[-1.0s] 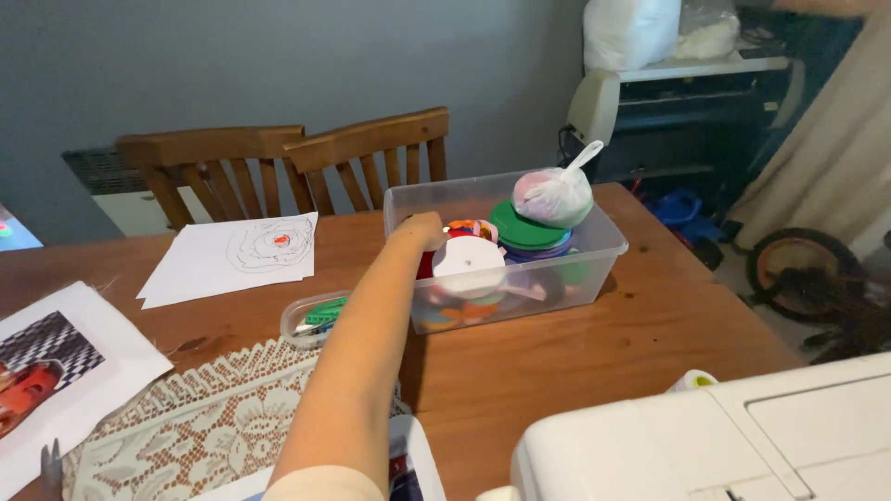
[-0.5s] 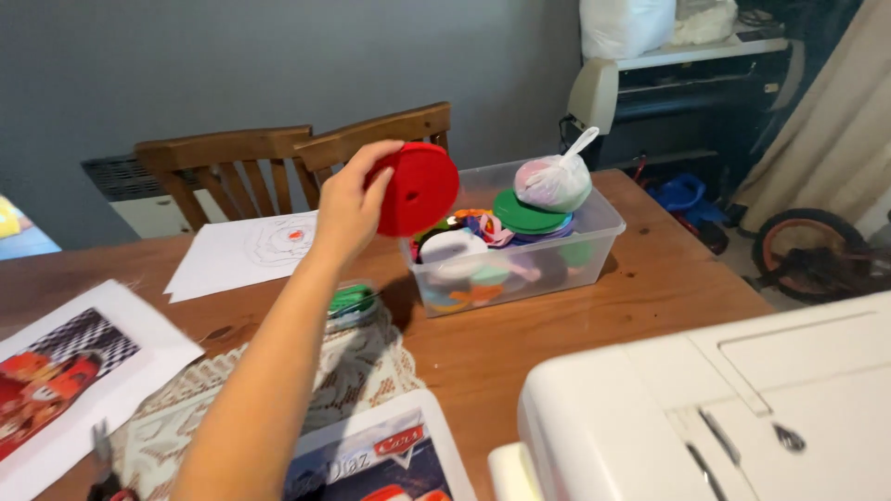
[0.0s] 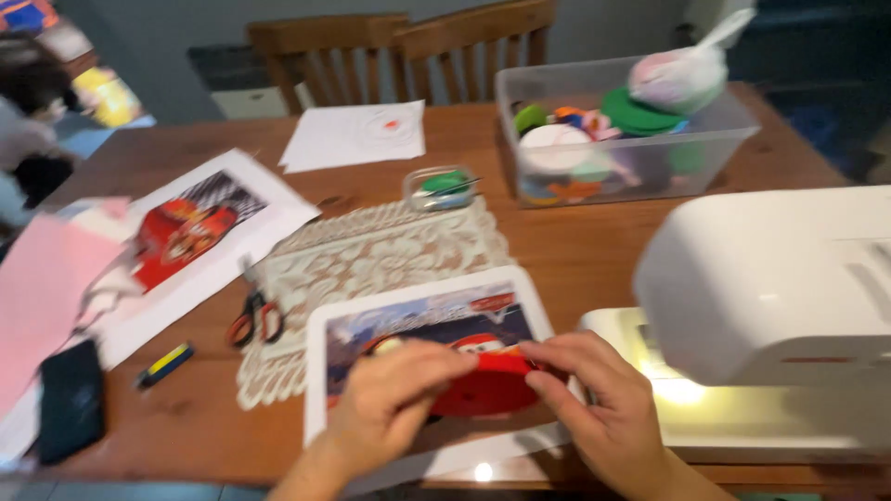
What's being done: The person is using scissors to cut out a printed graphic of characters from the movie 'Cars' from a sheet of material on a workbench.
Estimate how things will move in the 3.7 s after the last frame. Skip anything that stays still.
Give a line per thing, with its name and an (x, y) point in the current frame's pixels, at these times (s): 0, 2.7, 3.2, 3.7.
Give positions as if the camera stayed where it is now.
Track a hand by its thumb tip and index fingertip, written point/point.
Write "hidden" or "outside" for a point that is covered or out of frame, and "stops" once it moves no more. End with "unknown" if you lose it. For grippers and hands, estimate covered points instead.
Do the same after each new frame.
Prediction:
red ribbon roll: (487, 383) outside outside outside
pink ribbon roll: hidden outside (809, 496) outside
right hand: (534, 376)/(526, 347) outside outside/(838, 476) outside

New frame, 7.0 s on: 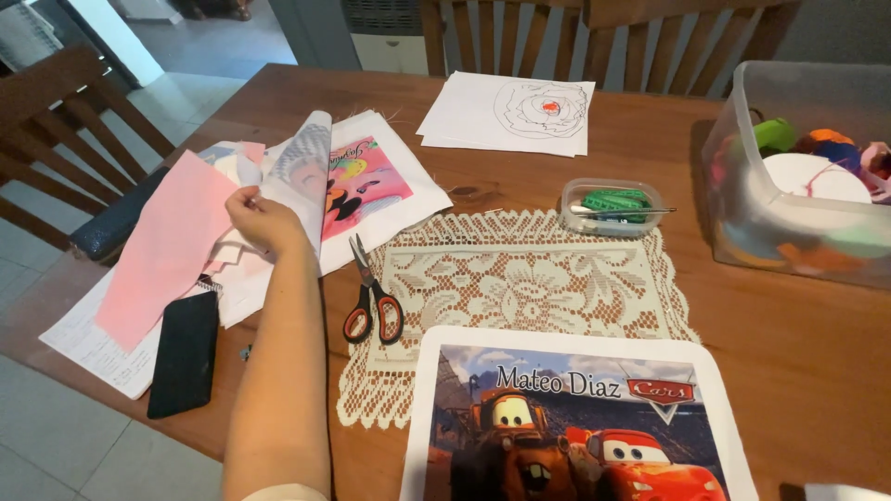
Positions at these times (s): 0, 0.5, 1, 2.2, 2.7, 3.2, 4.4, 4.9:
printed sheet with red car and checkered flag: (297, 181) (302, 176) (309, 213) (309, 213) (309, 213) (309, 213) hidden hidden
left hand: (261, 206)/(258, 197) (275, 190)/(273, 183) outside outside unknown

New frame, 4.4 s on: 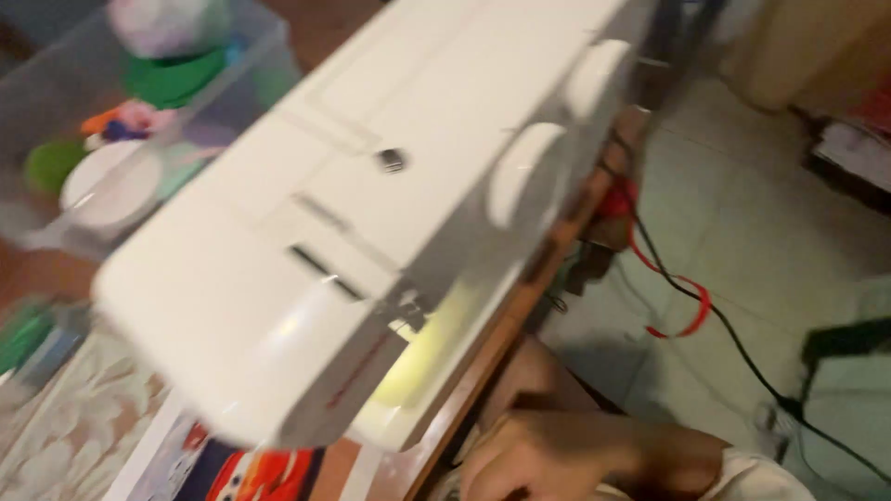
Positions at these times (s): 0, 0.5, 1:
red ribbon roll: (617, 199) (617, 199) (683, 181)
right hand: (500, 494)/(477, 499) (691, 275)/(704, 268) (709, 362)/(675, 360)

